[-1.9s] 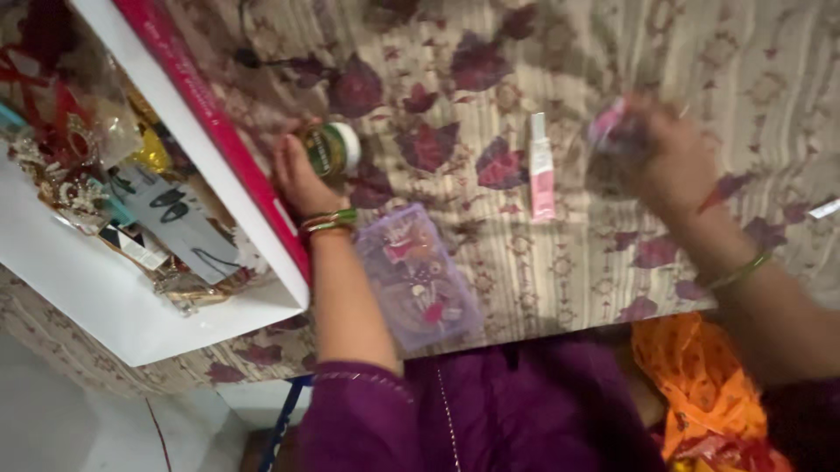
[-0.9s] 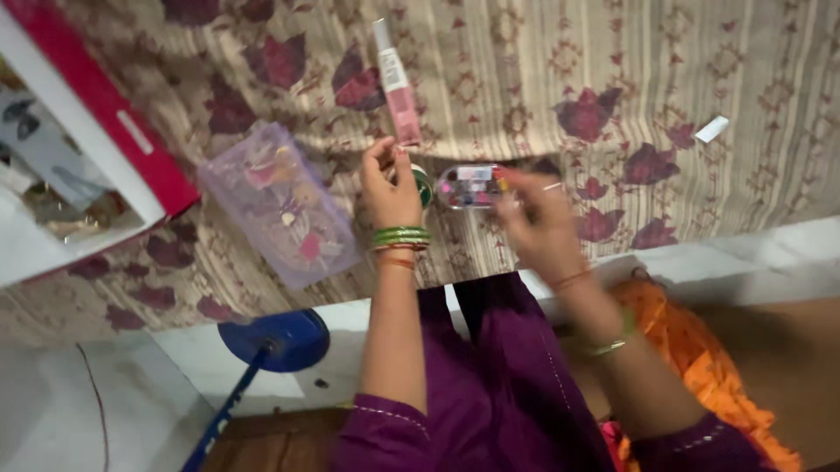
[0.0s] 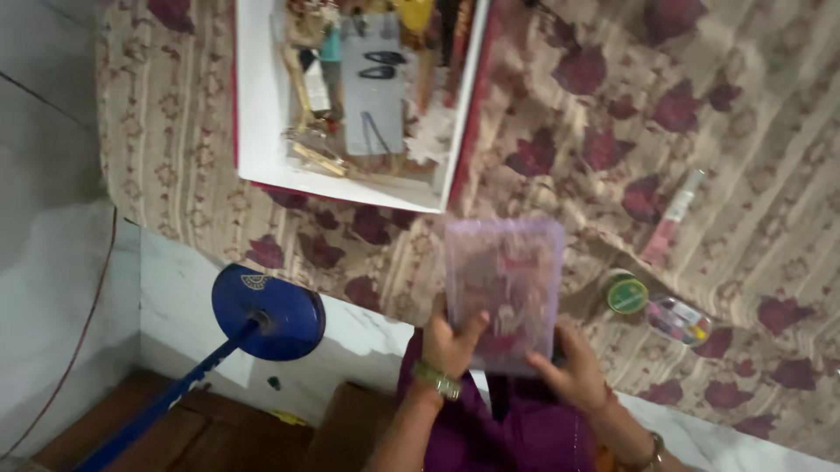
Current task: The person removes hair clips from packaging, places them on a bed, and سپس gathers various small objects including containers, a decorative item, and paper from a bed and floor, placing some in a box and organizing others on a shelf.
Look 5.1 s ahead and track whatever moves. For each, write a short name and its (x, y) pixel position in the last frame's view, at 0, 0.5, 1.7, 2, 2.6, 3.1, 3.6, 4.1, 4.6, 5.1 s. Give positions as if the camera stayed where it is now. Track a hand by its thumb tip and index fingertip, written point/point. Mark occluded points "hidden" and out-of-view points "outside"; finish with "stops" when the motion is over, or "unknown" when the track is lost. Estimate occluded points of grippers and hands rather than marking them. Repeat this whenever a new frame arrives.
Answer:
translucent purple plastic box: (504, 294) (311, 76) (340, 72) (340, 72) (340, 72) (340, 72) (340, 72) hidden hidden hidden
small white jar with green lid: (623, 292) (623, 292) (623, 292) (620, 301) (568, 322) (587, 322) (537, 328) outside outside outside
clear oval case of colored pots: (679, 320) (679, 320) (679, 320) (679, 320) (617, 313) (625, 324) (585, 325) outside outside outside
pink and white cosmetic tube: (673, 218) (673, 218) (673, 218) (673, 218) (673, 218) (665, 197) outside outside outside outside
left hand: (487, 308)/(461, 278) (302, 111)/(291, 111) (603, 300)/(581, 246) (636, 323)/(633, 278) (604, 307)/(594, 290) (632, 307)/(607, 296) (591, 316)/(574, 303) outside/(639, 454) outside outside
right hand: (531, 349)/(540, 312) (504, 185)/(510, 167) (503, 306)/(502, 285) (565, 387)/(562, 367) (627, 309)/(631, 293) (626, 217)/(642, 214) (635, 456)/(650, 445) outside outside outside

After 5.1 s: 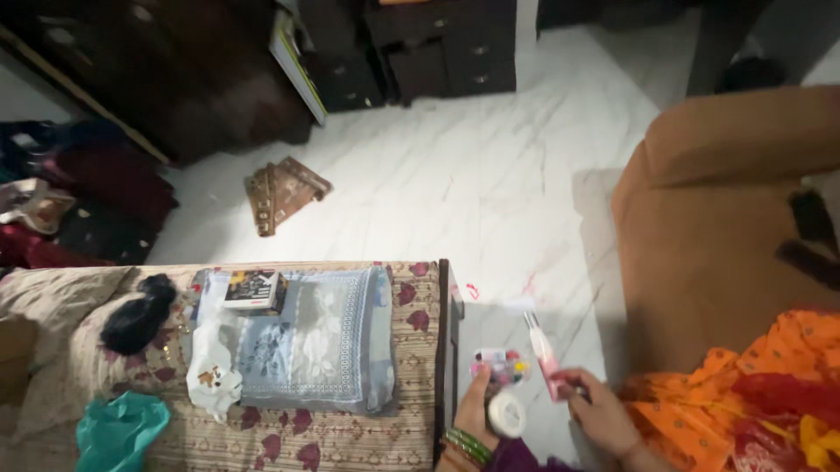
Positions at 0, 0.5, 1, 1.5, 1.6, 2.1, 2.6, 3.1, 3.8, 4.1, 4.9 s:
small white jar with green lid: (507, 414) (517, 230) (524, 111) (469, 40) (465, 31) outside outside outside outside outside outside
clear oval case of colored pots: (500, 366) (517, 197) (519, 85) (462, 23) (459, 15) outside outside outside outside outside outside
pink and white cosmetic tube: (545, 355) (555, 199) (551, 79) (482, 19) (479, 11) outside outside outside outside stops
left hand: (484, 366)/(506, 363) (506, 202)/(521, 207) (516, 97)/(513, 101) (463, 33)/(465, 39) (457, 24)/(462, 30) outside outside outside outside outside outside
right hand: (564, 389)/(557, 379) (571, 238)/(565, 236) (565, 111)/(558, 112) (497, 42)/(497, 44) (494, 33)/(494, 36) outside outside outside outside outside outside

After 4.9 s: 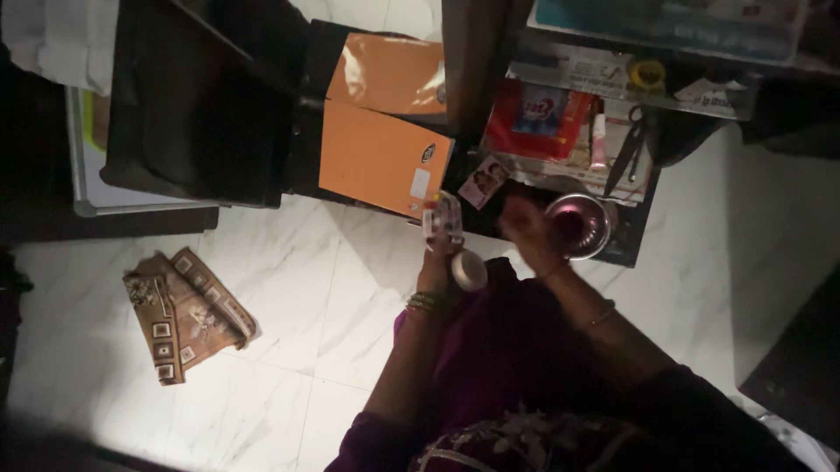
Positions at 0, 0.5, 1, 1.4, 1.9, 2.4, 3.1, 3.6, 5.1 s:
small white jar with green lid: (467, 271) (443, 286) (425, 261) (465, 248) (480, 358) outside (461, 428) (420, 407) (517, 365)
clear oval case of colored pots: (442, 220) (439, 235) (439, 208) (498, 218) (516, 336) (527, 418) (510, 386) (464, 352) hidden
small pink illustrated carton: (484, 181) (479, 187) (499, 207) (557, 239) (579, 368) (569, 456) (560, 455) (510, 397) (615, 396)
left hand: (441, 233)/(454, 231) (429, 244)/(429, 231) (429, 234)/(415, 211) (465, 231)/(483, 214) (477, 325)/(506, 328) (508, 404)/(532, 394) (498, 358)/(514, 378) (448, 327)/(493, 334) (506, 306)/(542, 320)
right hand: (501, 219)/(507, 198) (488, 189)/(471, 169) (508, 228)/(505, 192) (560, 267)/(565, 212) (564, 399)/(598, 344) (535, 468)/(599, 448) (523, 463)/(597, 453) (494, 409)/(534, 389) (624, 422)/(652, 404)

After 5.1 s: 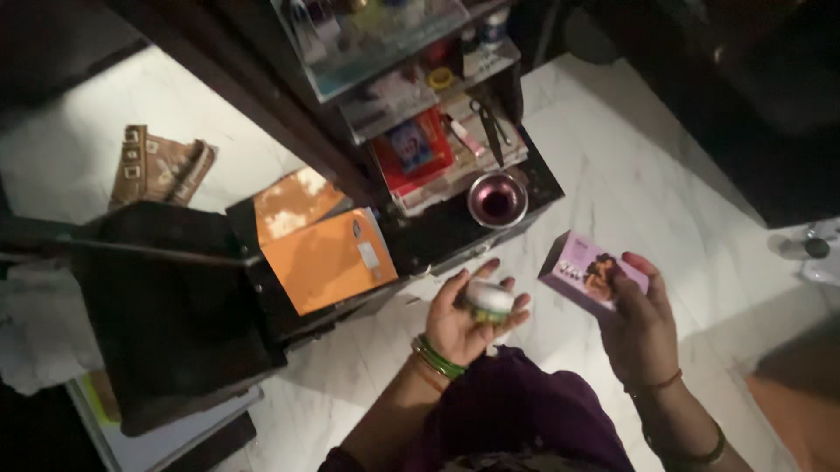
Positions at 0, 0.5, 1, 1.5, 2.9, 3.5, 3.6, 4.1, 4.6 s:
small white jar with green lid: (488, 300) outside outside outside hidden hidden hidden hidden hidden
small pink illustrated carton: (593, 277) (545, 175) (577, 178) (685, 300) (703, 368) (717, 430) (758, 467) outside outside
left hand: (460, 272)/(498, 265) outside outside (688, 223)/(686, 159) (724, 353)/(717, 328) (742, 415)/(733, 419) (779, 455)/(774, 459) outside outside
right hand: (615, 288)/(622, 260) (562, 182)/(567, 159) (579, 199)/(586, 178) (729, 324)/(734, 302) (676, 412)/(727, 405) (691, 427)/(816, 451) (732, 458)/outside outside outside

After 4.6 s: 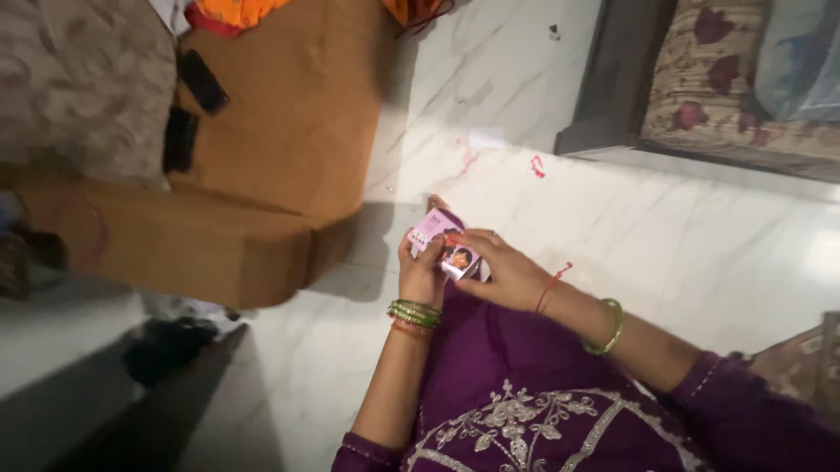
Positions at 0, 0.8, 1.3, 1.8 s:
small pink illustrated carton: (448, 245) (484, 57) outside outside
left hand: (437, 241)/(419, 227) (475, 62)/(458, 61) outside outside
right hand: (462, 289)/(454, 239) (490, 71)/(502, 31) outside outside

